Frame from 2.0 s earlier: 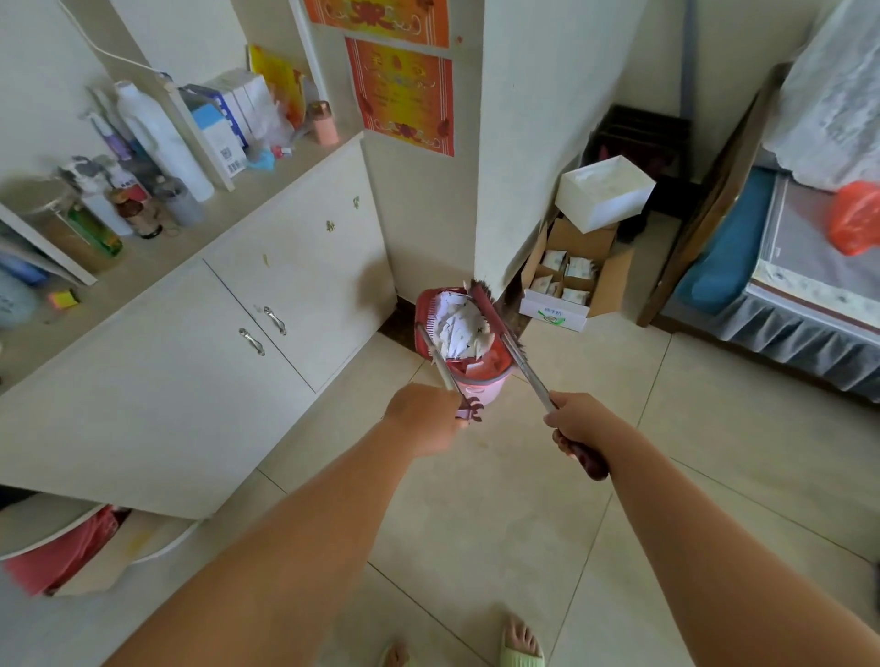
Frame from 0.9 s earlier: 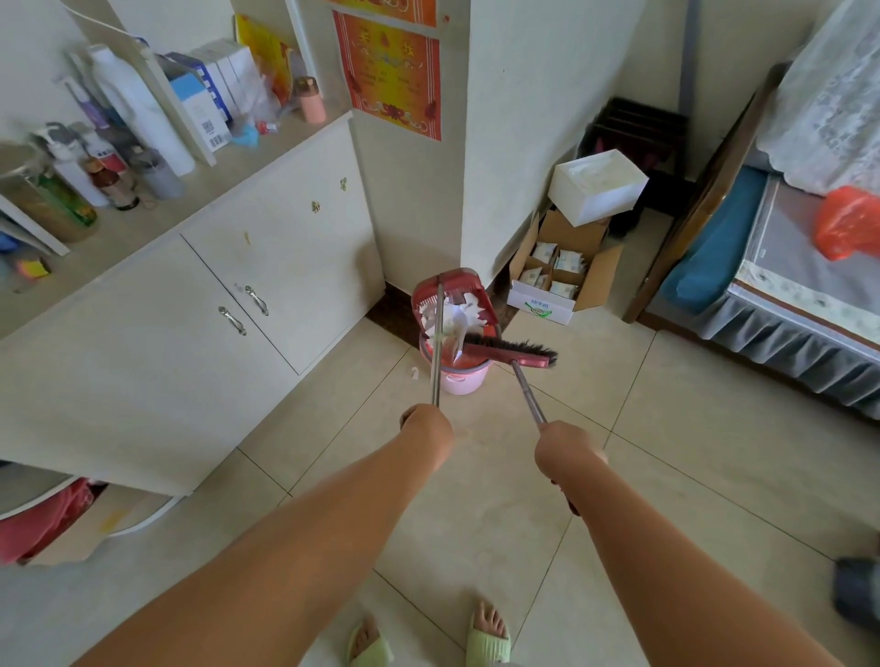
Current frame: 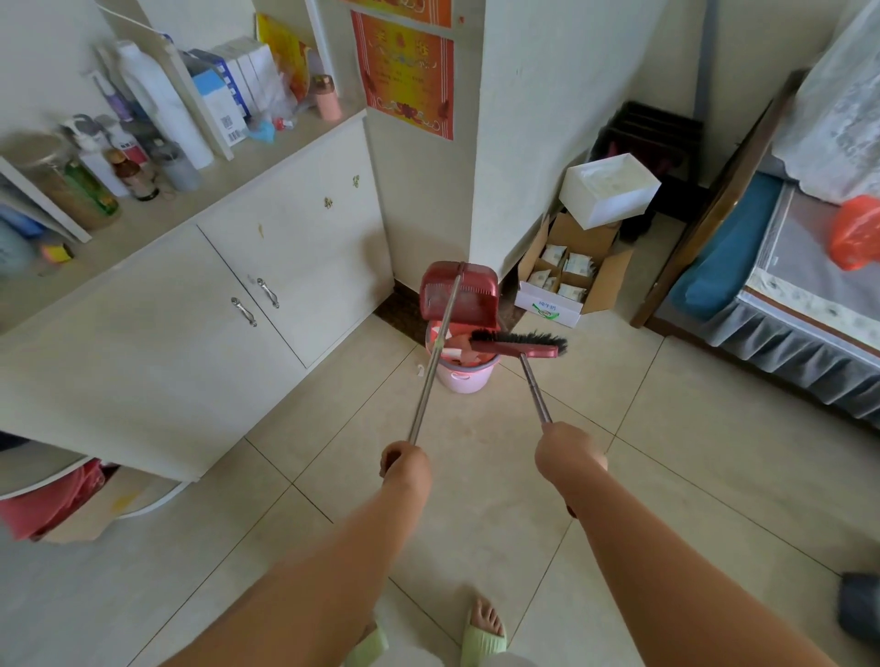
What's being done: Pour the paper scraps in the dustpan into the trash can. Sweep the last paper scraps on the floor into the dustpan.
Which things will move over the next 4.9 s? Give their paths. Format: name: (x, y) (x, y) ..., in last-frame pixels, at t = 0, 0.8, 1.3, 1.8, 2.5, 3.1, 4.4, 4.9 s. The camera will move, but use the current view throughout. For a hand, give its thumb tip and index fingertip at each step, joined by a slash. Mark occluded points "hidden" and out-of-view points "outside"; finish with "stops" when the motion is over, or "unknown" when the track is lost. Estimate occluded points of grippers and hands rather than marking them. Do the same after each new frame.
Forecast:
red long-handled dustpan: (455, 300) (284, 327) (238, 432) (238, 402) (132, 523) outside outside outside
red broom with metal handle: (527, 366) (399, 380) (331, 382) (363, 343) (262, 441) outside outside outside
left hand: (388, 479)/(387, 480) (318, 389)/(308, 386) (221, 428)/(214, 433) (214, 419)/(203, 435) (99, 550)/(87, 581) outside outside outside
right hand: (559, 442)/(550, 430) (436, 460)/(425, 453) (363, 431)/(353, 428) (372, 371)/(367, 371) (285, 465)/(299, 462) outside outside outside

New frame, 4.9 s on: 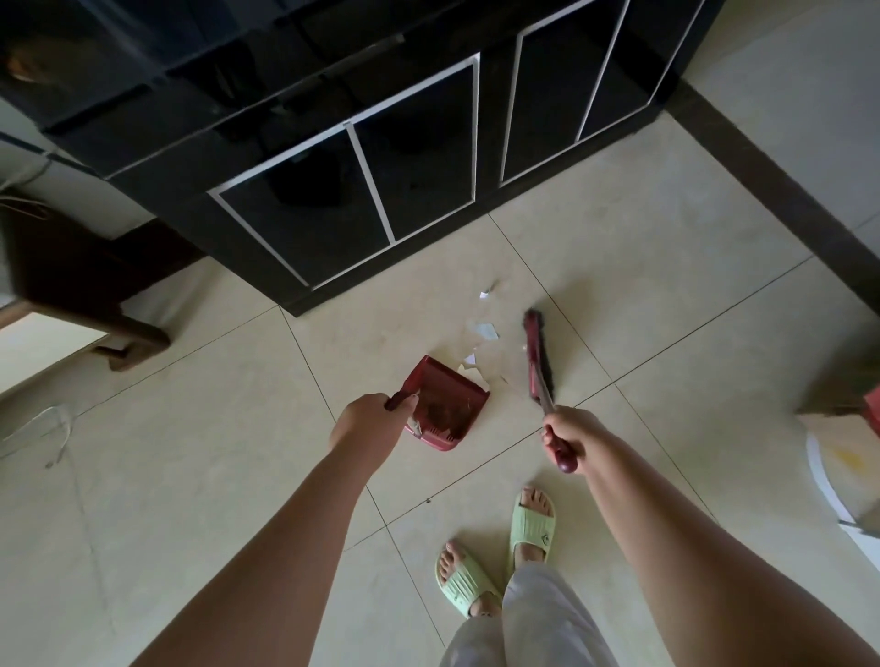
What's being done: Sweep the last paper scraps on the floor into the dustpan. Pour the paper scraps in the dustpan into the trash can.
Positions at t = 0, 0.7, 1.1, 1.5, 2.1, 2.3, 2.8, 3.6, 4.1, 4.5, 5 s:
red long-handled dustpan: (441, 404) (443, 373) (435, 403) (436, 410) (436, 408) (437, 412) (432, 432) (590, 603) outside hidden hidden
red broom with metal handle: (540, 375) (511, 328) (506, 323) (504, 372) (494, 406) (500, 411) (491, 436) (634, 608) outside outside hidden
small bunch of white paper scraps: (480, 344) (475, 349) (471, 347) (478, 370) (456, 386) (441, 423) (437, 445) (585, 606) outside hidden hidden
left hand: (409, 393)/(395, 428) (410, 386)/(394, 419) (388, 420)/(374, 457) (386, 420)/(373, 456) (400, 411)/(378, 442) (387, 415)/(366, 448) (388, 443)/(364, 475) (563, 574)/(518, 593) outside unknown
right hand: (550, 431)/(544, 430) (542, 384)/(545, 384) (574, 372)/(546, 352) (591, 432)/(566, 415) (567, 475)/(538, 439) (606, 484)/(562, 444) (551, 508)/(525, 466) outside outside outside unknown

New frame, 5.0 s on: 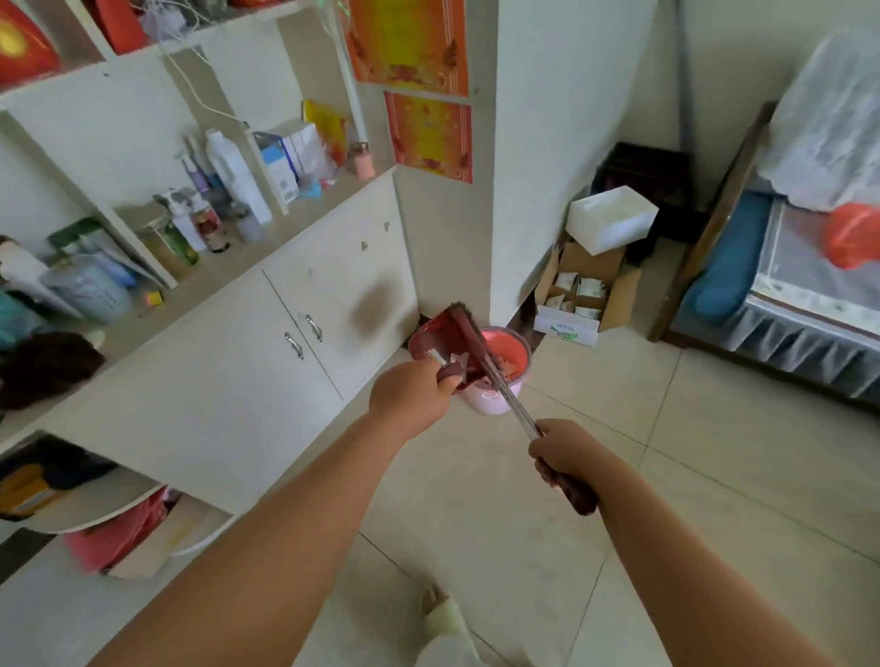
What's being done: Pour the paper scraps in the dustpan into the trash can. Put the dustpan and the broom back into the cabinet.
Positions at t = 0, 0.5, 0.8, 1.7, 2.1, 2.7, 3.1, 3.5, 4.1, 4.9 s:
red long-handled dustpan: (443, 347) (467, 298) (474, 299) (476, 302) (413, 341) (375, 326) (368, 310) (368, 284) (356, 293) (336, 283)
red broom with metal handle: (495, 374) (534, 329) (535, 332) (582, 356) (528, 367) (447, 310) (416, 278) (418, 268) (365, 266) (354, 264)
pink trash can: (498, 371) (498, 371) (498, 371) (498, 371) (498, 371) (459, 345) (427, 318) (419, 309) (409, 296) (409, 296)
small bunch of white paper scraps: (448, 360) (463, 302) (488, 314) hidden hidden hidden hidden hidden hidden hidden
left hand: (451, 372)/(433, 383) (452, 396)/(458, 394) (441, 407)/(445, 411) (465, 267)/(444, 281) (400, 317)/(386, 335) (370, 316)/(361, 325) (359, 302)/(349, 312) (355, 283)/(344, 294) (353, 276)/(349, 276) (342, 251)/(346, 259)
right hand: (549, 453)/(540, 452) (566, 391)/(557, 387) (562, 388)/(552, 388) (605, 399)/(599, 400) (561, 384)/(562, 381) (466, 325)/(470, 319) (431, 286)/(438, 283) (426, 274)/(427, 265) (356, 263)/(351, 265) (343, 258)/(346, 264)

